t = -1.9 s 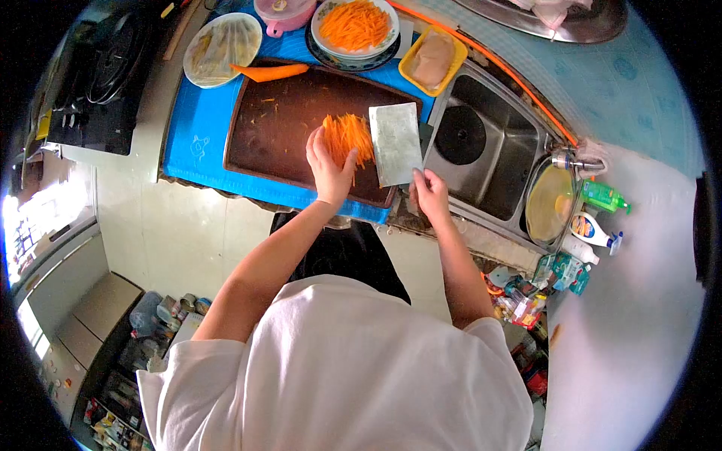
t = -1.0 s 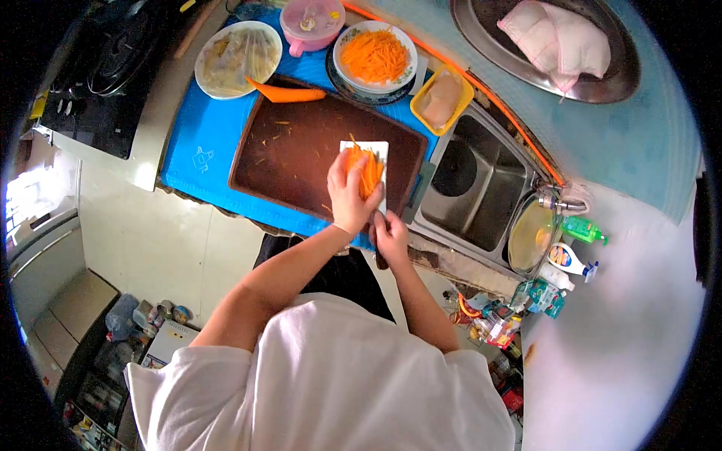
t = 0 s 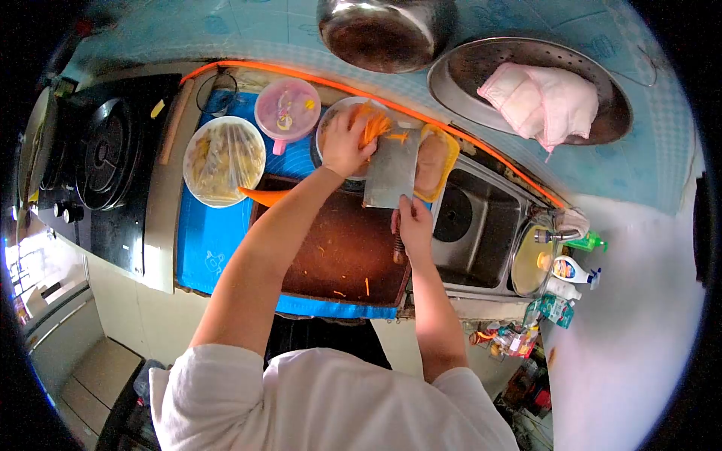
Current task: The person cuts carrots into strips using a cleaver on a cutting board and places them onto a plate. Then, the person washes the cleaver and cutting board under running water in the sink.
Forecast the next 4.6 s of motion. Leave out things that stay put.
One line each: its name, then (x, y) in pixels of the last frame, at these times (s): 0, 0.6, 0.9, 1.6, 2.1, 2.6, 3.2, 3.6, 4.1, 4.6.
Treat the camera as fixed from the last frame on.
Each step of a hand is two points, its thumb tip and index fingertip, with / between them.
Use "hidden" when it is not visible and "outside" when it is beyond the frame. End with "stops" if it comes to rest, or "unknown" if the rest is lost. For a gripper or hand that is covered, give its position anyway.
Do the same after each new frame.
steel cleaver: (391, 170) (410, 190) (408, 191) (398, 178) (422, 160) (433, 186) (453, 248) (447, 276) (417, 279) (416, 274)
large carrot piece: (266, 197) (266, 197) (266, 197) (266, 197) (266, 197) (266, 197) (266, 197) (290, 198) (339, 274) (337, 283)
left hand: (373, 140)/(369, 113) (374, 137)/(365, 108) (368, 123)/(362, 115) (392, 128)/(379, 99) (363, 135)/(359, 133) (373, 188)/(375, 180) (373, 132)/(380, 115) (294, 208)/(291, 193) (344, 272)/(324, 241) (325, 284)/(336, 269)
right hand: (403, 197)/(398, 211) (419, 220)/(414, 231) (418, 223)/(414, 236) (406, 209)/(403, 220) (420, 190)/(413, 195) (432, 219)/(424, 224) (450, 279)/(443, 287) (440, 311)/(443, 307) (419, 312)/(421, 307) (417, 304)/(420, 297)

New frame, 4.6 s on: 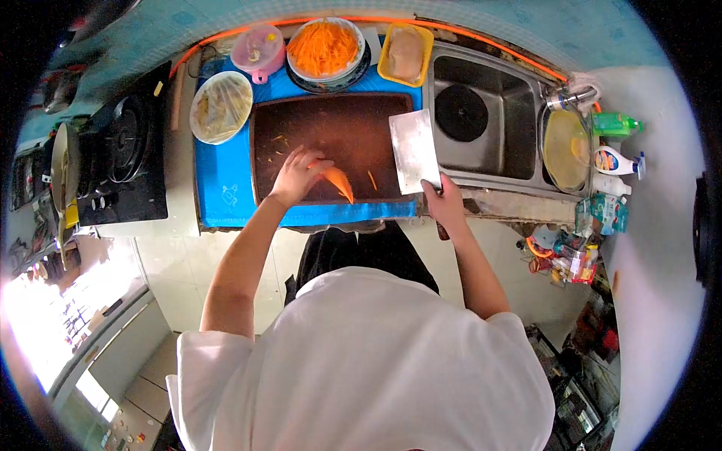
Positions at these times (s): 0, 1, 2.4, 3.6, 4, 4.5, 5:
steel cleaver: (414, 152) (436, 151) (355, 159) (345, 148) (340, 139) (351, 148) (356, 152)
large carrot piece: (334, 177) (326, 170) (334, 151) (336, 151) (334, 147) (332, 150) (325, 150)
left hand: (324, 182)/(330, 163) (327, 33)/(323, 27) (334, 170)/(346, 157) (335, 167)/(347, 158) (338, 164)/(350, 155) stops
right hand: (424, 185)/(428, 179) (438, 188)/(439, 187) (396, 196)/(392, 183) (380, 182)/(380, 177) (370, 171)/(374, 166) (379, 176)/(387, 178) (380, 180)/(392, 184)

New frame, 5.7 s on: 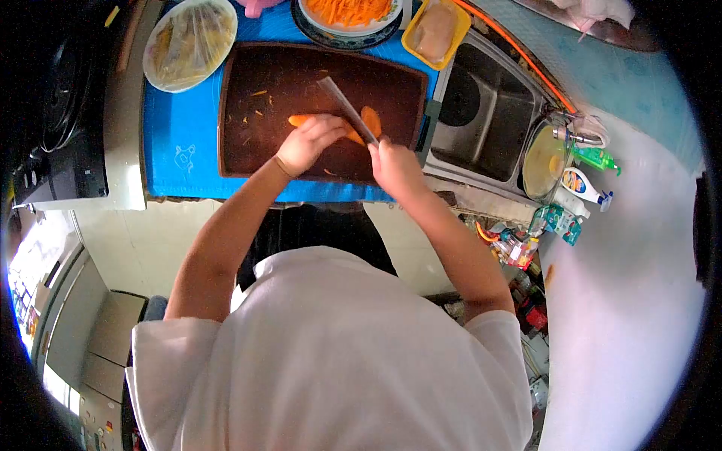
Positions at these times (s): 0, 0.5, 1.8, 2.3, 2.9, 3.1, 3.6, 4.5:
steel cleaver: (347, 109) (361, 137) (356, 133) (337, 111) (353, 132) (343, 120) (333, 111) (332, 112)
left hand: (328, 142)/(344, 131) (326, 142)/(342, 131) (325, 141)/(339, 130) (323, 144)/(337, 130) (324, 138)/(338, 128) (322, 140)/(335, 129) (318, 141)/(333, 128) (314, 141)/(328, 128)
right hand: (371, 147)/(381, 152) (389, 175)/(398, 179) (380, 170)/(395, 174) (361, 142)/(376, 144) (378, 169)/(392, 171) (367, 157)/(382, 160) (360, 147)/(374, 149) (356, 142)/(370, 147)

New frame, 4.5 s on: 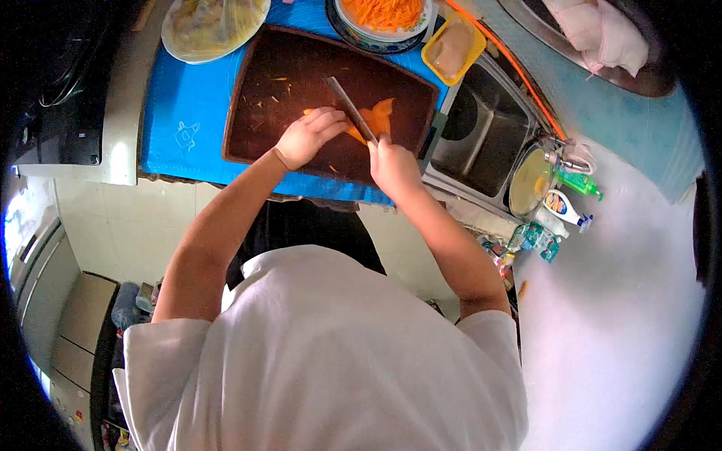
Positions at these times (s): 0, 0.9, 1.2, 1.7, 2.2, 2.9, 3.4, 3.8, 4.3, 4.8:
steel cleaver: (351, 109) (356, 120) (346, 108) (360, 128) (351, 112) (361, 130) (342, 105) (348, 114) (344, 114) (341, 111)
right hand: (371, 142)/(383, 149) (375, 156)/(388, 162) (368, 142)/(378, 148) (384, 165)/(397, 169) (372, 146)/(386, 152) (384, 166)/(395, 169) (367, 143)/(377, 140) (374, 153)/(388, 155) (368, 149)/(384, 153) (367, 144)/(379, 146)

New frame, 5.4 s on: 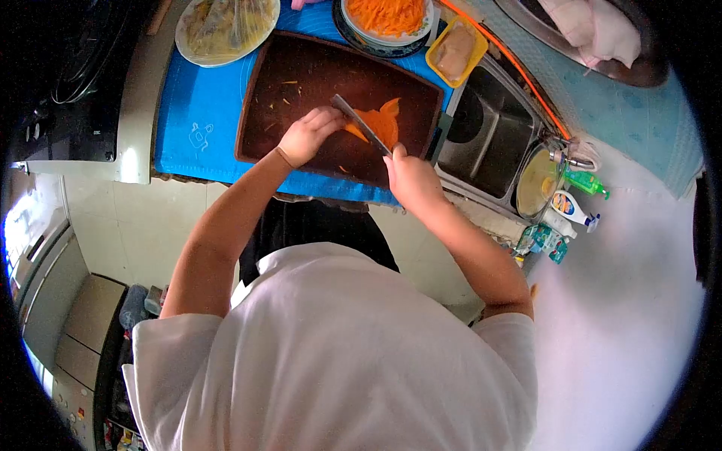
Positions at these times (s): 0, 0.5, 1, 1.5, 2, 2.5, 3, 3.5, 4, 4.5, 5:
steel cleaver: (361, 124) (343, 109) (361, 126) (339, 105) (357, 125) (337, 104) (353, 122) (331, 101) (348, 120) (330, 102) (342, 115)
left hand: (328, 134)/(345, 122) (326, 135)/(342, 122) (325, 132)/(342, 120) (323, 134)/(341, 121) (321, 130)/(337, 119) (320, 133)/(337, 120) (317, 129)/(333, 118) stops
right hand: (387, 159)/(399, 161) (367, 139)/(381, 141) (386, 160)/(399, 161) (365, 136)/(376, 137) (384, 159)/(397, 160) (363, 134)/(375, 136) (382, 154)/(394, 152) (358, 132)/(370, 132) (377, 153)/(389, 151) (358, 132)/(370, 132) (370, 148)/(383, 148)

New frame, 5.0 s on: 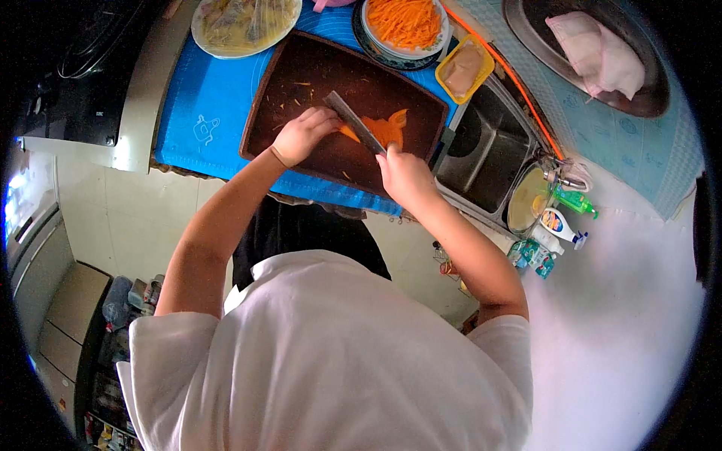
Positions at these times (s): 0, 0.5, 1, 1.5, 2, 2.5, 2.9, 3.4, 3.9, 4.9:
steel cleaver: (354, 122) (343, 106) (341, 111) (352, 122) (334, 104) (349, 121) (330, 105) (346, 118) (337, 106) (338, 111)
right hand: (380, 157)/(391, 157) (367, 140)/(381, 141) (367, 145)/(378, 146) (378, 159)/(391, 159) (358, 137)/(371, 136) (375, 156)/(390, 157) (355, 136)/(369, 136) (373, 153)/(386, 154) (361, 138)/(374, 140) (360, 144)/(377, 148)

